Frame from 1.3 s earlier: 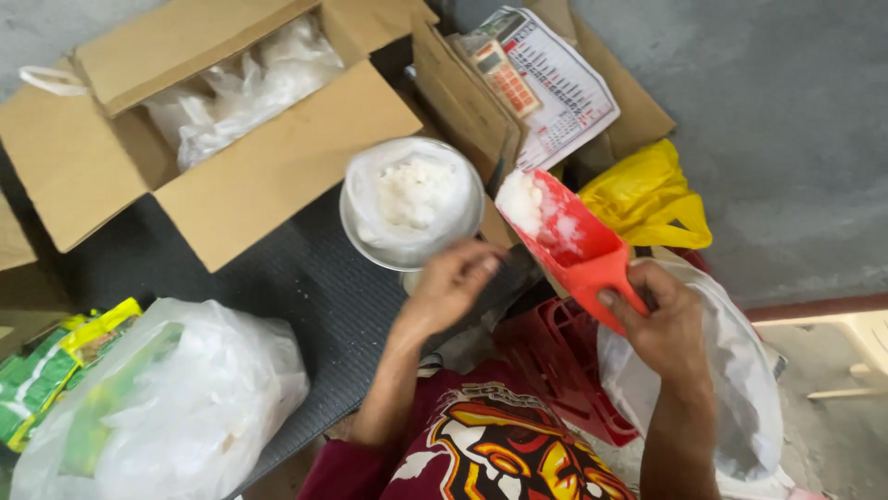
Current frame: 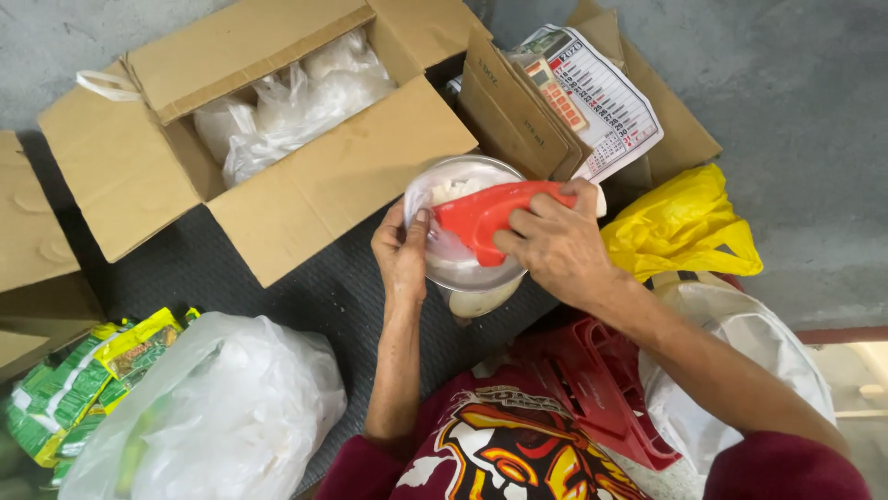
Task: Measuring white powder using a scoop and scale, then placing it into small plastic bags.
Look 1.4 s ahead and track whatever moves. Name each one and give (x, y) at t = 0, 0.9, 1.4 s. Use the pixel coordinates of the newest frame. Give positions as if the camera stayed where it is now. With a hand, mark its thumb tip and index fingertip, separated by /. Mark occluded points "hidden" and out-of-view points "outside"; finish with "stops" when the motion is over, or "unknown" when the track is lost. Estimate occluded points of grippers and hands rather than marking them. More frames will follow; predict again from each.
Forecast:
red plastic scoop: (497, 217) (510, 205) (526, 205)
right hand: (518, 243)/(511, 244) (532, 243)/(528, 237) (578, 238)/(570, 220)

